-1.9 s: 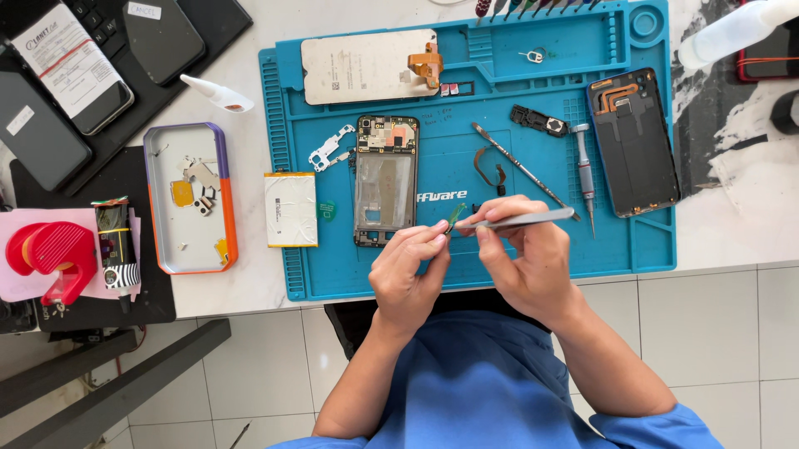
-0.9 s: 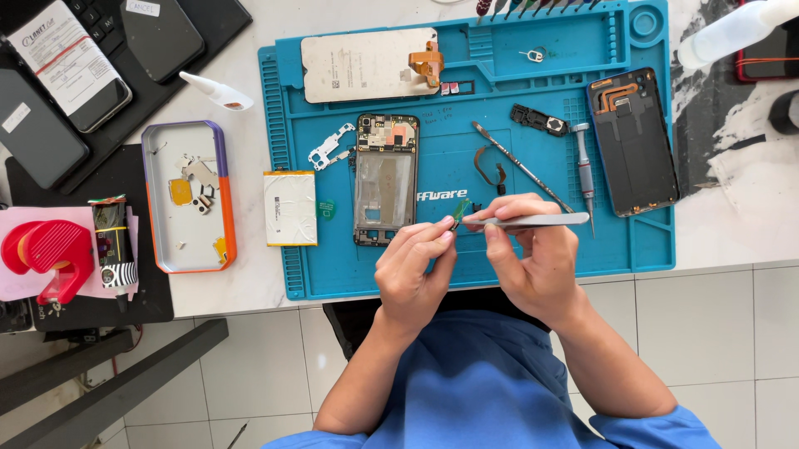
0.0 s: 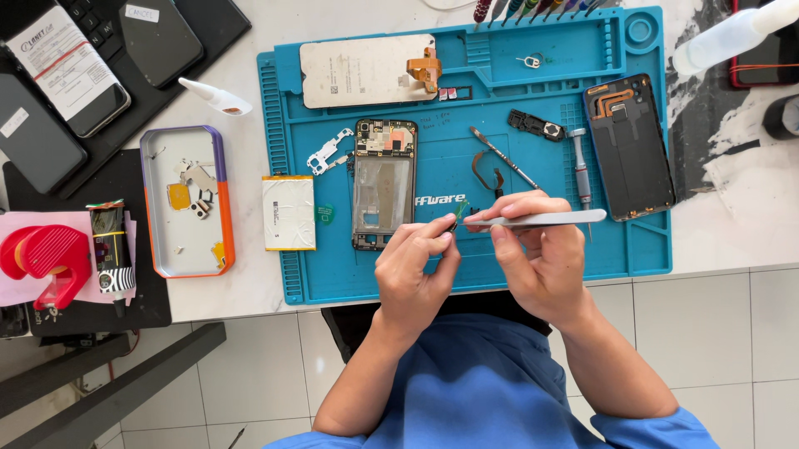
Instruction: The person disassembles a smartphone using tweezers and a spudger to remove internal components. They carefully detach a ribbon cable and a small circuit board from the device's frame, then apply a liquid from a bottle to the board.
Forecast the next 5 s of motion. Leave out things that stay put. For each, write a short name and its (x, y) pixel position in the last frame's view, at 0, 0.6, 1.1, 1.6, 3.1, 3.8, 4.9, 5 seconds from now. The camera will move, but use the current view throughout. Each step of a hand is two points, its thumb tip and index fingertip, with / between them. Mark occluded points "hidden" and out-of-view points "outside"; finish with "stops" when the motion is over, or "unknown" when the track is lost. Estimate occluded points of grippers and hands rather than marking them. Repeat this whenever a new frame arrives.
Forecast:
metal tweezers: (539, 220) (534, 229) (532, 225) (536, 215) (534, 214) (537, 198) (539, 231) (540, 230)
right hand: (493, 226)/(502, 218) (491, 231)/(501, 224) (488, 230)/(497, 222) (493, 223)/(504, 217) (492, 222)/(499, 215) (505, 214)/(512, 204) (493, 234)/(503, 228) (494, 234)/(504, 228)

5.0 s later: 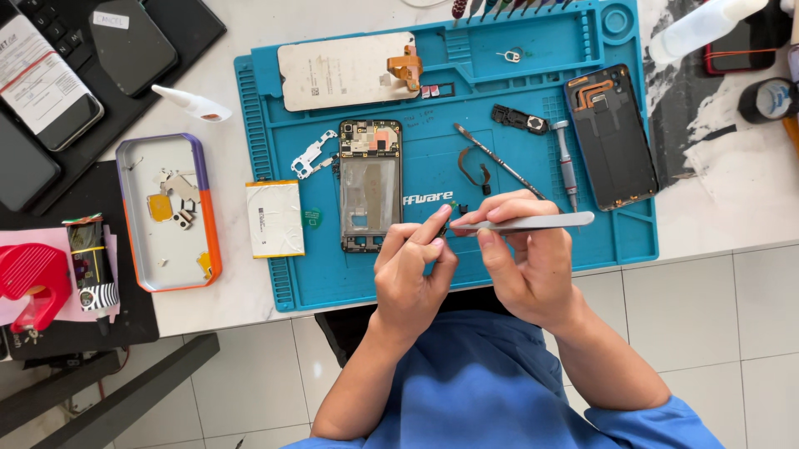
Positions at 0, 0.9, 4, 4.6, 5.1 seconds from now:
metal tweezers: (527, 223) (541, 201) (520, 215) (527, 210) (540, 214)
left hand: (441, 234)/(443, 251) (437, 240)/(434, 247) (234, 421)/(255, 401) (389, 332)/(362, 317) (456, 233)/(448, 205)
right hand: (482, 230)/(491, 223) (489, 223)/(509, 222) (466, 220)/(505, 234) (466, 218)/(507, 224) (471, 221)/(512, 234)

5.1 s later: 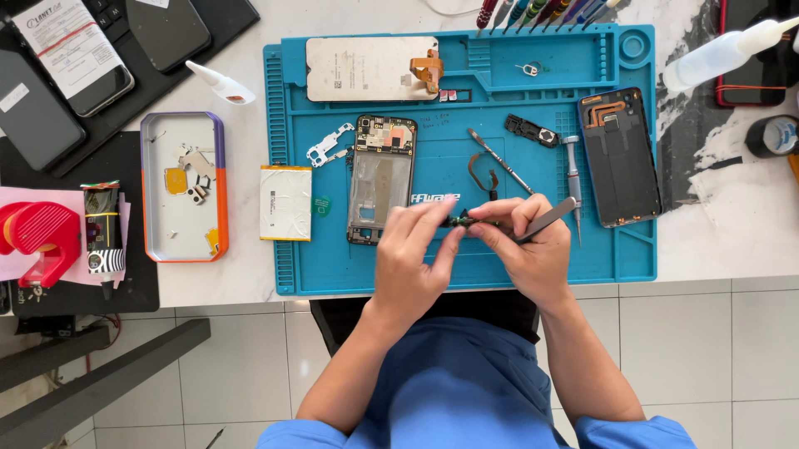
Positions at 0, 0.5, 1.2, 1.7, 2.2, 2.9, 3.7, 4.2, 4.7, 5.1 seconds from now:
metal tweezers: (544, 221) (568, 224) (546, 255) (541, 261) (541, 238) (549, 230) (528, 249) (532, 226) (560, 208) (494, 233)
small green circuit board: (464, 221) (455, 217) (461, 213) (461, 212) (463, 219) (460, 218) (457, 215) (455, 219) (455, 218) (441, 254)
left hand: (461, 231)/(457, 203) (448, 228)/(447, 202) (448, 232)/(449, 216) (443, 233)/(450, 218) (440, 232)/(452, 224) (441, 230)/(448, 223) (437, 231)/(447, 221) (438, 231)/(446, 225) (436, 232)/(442, 224) (441, 263)/(434, 253)
right hand: (477, 222)/(516, 238) (535, 226)/(542, 221) (496, 241)/(530, 240) (488, 243)/(514, 242) (483, 234)/(507, 230) (486, 237)/(519, 221) (470, 236)/(496, 233) (475, 233)/(504, 224) (498, 228)/(524, 207) (459, 251)/(488, 259)

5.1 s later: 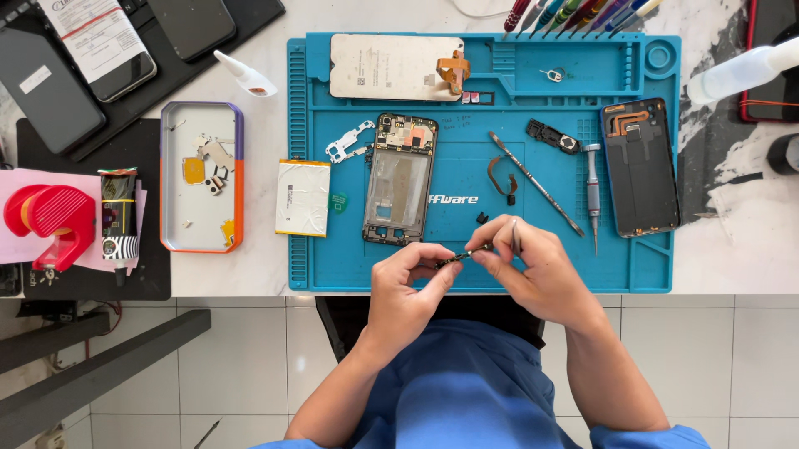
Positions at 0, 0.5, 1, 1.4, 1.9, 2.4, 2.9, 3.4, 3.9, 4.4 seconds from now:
metal tweezers: (516, 237) (540, 227) (568, 222) (532, 188) (537, 175) (546, 180) stops
small green circuit board: (459, 256) (482, 247) (484, 254) (456, 229) (454, 215) (451, 211) (460, 223) (462, 221) (448, 216) (453, 215)
pale green toothbrush: hidden hidden hidden hidden hidden hidden hidden (115, 228) (144, 207) (143, 248)
left hand: (459, 265)/(452, 254) (469, 254)/(472, 243) (488, 251)/(484, 257) (445, 221)/(454, 228) (449, 227)/(448, 213) (450, 227)/(446, 220) (453, 238)/(449, 227) (451, 232)/(452, 227) (436, 229)/(439, 224) (443, 231)/(443, 206)
right hand: (477, 253)/(507, 263) (485, 249)/(525, 258) (496, 240)/(542, 254) (525, 202)/(529, 206) (545, 195)/(548, 179) (513, 198)/(501, 198) (338, 313)/(321, 301) (144, 287)/(138, 271) (153, 289)/(148, 289) (207, 318)/(187, 307)

